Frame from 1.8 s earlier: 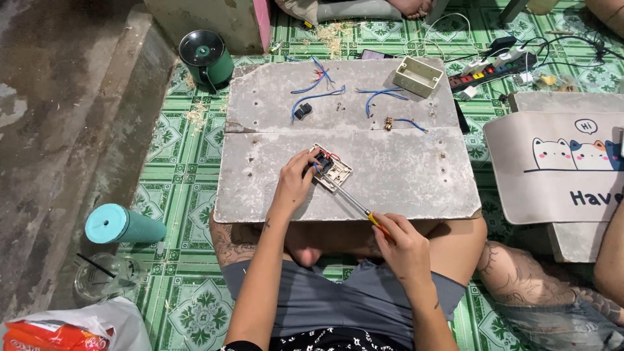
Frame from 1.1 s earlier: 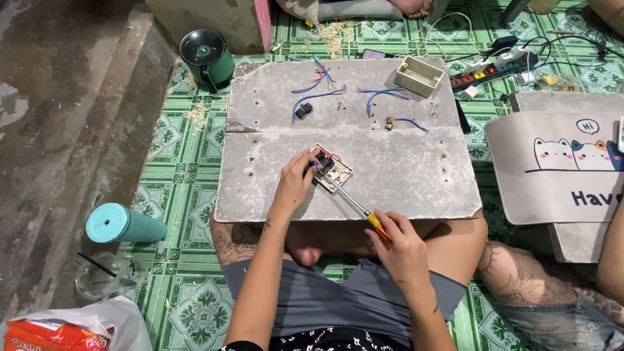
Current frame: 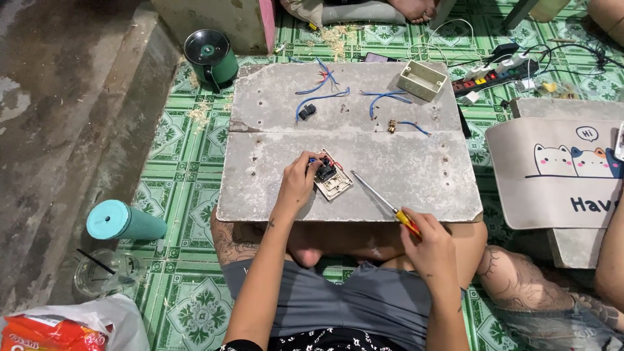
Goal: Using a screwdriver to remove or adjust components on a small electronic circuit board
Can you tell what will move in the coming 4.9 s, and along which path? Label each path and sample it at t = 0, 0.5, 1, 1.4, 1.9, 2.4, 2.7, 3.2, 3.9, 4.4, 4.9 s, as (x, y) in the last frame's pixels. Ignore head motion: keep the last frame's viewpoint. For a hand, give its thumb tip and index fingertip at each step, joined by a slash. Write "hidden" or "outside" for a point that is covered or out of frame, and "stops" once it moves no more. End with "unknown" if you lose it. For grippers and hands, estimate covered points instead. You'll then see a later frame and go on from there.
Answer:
screwdriver with yellow and red handle: (392, 208) (382, 173) (386, 175) (386, 175) (386, 175) (386, 175) (387, 176) (391, 202) (382, 222) (379, 223) (376, 223)
cream switch plate with wires: (330, 175) (335, 181) (332, 181) (334, 180) (335, 181) (336, 180) (339, 182) (333, 184) (328, 188) stops
left hand: (319, 161)/(320, 159) (327, 167)/(325, 169) (314, 181)/(328, 169) (336, 166)/(337, 165) (335, 168)/(338, 165) (319, 160)/(335, 154) (340, 188)/(338, 162) (331, 182)/(335, 161) (328, 180)/(333, 168) stops
right hand: (404, 227)/(403, 208) (392, 189)/(396, 175) (330, 196)/(345, 156) (330, 199)/(344, 160) (330, 199)/(343, 163) (395, 181)/(397, 163) (408, 196)/(415, 181) (409, 236)/(401, 203) (397, 243)/(393, 225) (392, 242)/(389, 224) (386, 244)/(389, 226)

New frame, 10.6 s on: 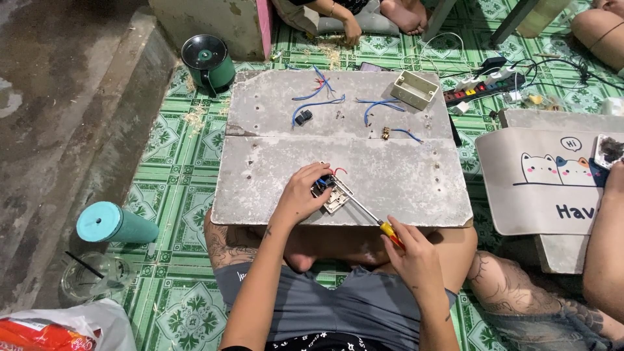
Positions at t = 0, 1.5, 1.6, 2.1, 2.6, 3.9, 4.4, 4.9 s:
screwdriver with yellow and red handle: (377, 219) (383, 171) (383, 171) (382, 171) (389, 190) (353, 212) stops
left hand: (330, 190)/(332, 173) (326, 199)/(334, 172) (326, 199)/(335, 171) (326, 201)/(335, 173) (359, 194)/(375, 180) (301, 166)/(312, 173) (311, 172)/(321, 180) (311, 173)/(319, 174)
right hand: (386, 239)/(388, 216) (329, 197)/(337, 162) (330, 195)/(339, 164) (373, 183)/(378, 168) (401, 211)/(399, 189) (375, 242)/(372, 221) stops

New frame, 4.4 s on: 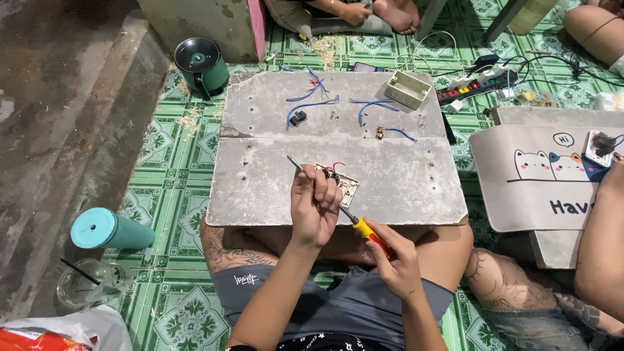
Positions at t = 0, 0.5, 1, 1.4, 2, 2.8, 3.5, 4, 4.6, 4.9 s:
screwdriver with yellow and red handle: (346, 213) (343, 212) (347, 214) (404, 210) (369, 187) (355, 178) (353, 177) (347, 180) (343, 176) (349, 178)
left hand: (303, 173)/(314, 181) (303, 174)/(312, 175) (319, 181)/(323, 184) (313, 180)/(317, 172) (325, 188)/(325, 169) (326, 192)/(329, 178) (326, 193)/(328, 179) (329, 196)/(329, 179) stops
right hand: (368, 241)/(364, 221) (367, 241)/(362, 218) (366, 240)/(359, 218) (444, 227)/(462, 221) (390, 181)/(406, 158) (368, 172)/(376, 149) (363, 169)/(371, 149) (343, 180)/(344, 151) (349, 174)/(353, 138) (348, 170)/(355, 146)

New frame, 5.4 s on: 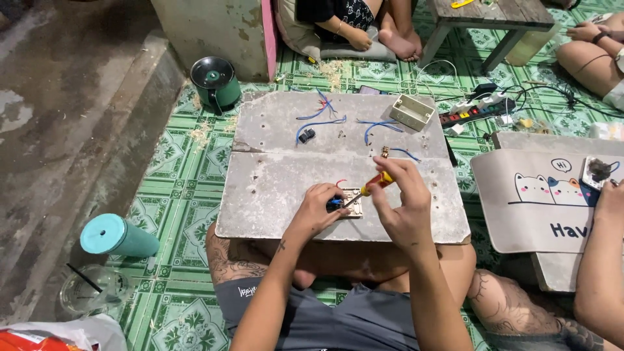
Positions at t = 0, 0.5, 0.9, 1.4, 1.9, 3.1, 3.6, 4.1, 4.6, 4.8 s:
right hand: (371, 182)/(377, 157) (372, 186)/(381, 163) (380, 191)/(376, 170) (377, 197)/(367, 181) (370, 196)/(372, 175) (381, 197)/(380, 173) (368, 199)/(385, 171) (369, 202)/(377, 174) (377, 200)/(375, 181) (374, 197)/(384, 179)

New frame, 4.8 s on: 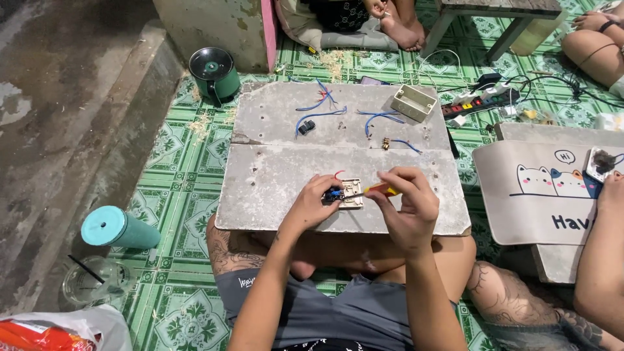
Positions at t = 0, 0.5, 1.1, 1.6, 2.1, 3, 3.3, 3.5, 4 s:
screwdriver with yellow and red handle: (369, 192) (368, 192) (376, 192) (376, 193) (378, 193) (402, 182) (380, 179) stops
small black socket module: (336, 194) (336, 195) (335, 195) (335, 194) (335, 193) (340, 190) (342, 191) (342, 190) (352, 193)
left hand: (339, 204)/(343, 188) (339, 204)/(343, 189) (340, 206)/(341, 190) (336, 205)/(339, 188) (339, 203)/(339, 189) (345, 201)/(348, 177) stops
right hand: (373, 189)/(383, 170) (370, 193)/(394, 166) (394, 187)/(396, 171) (391, 187)/(391, 171) (394, 187)/(396, 170) (416, 192)/(432, 195) (392, 196)/(400, 192) (350, 205)/(357, 191) (348, 202)/(348, 186)

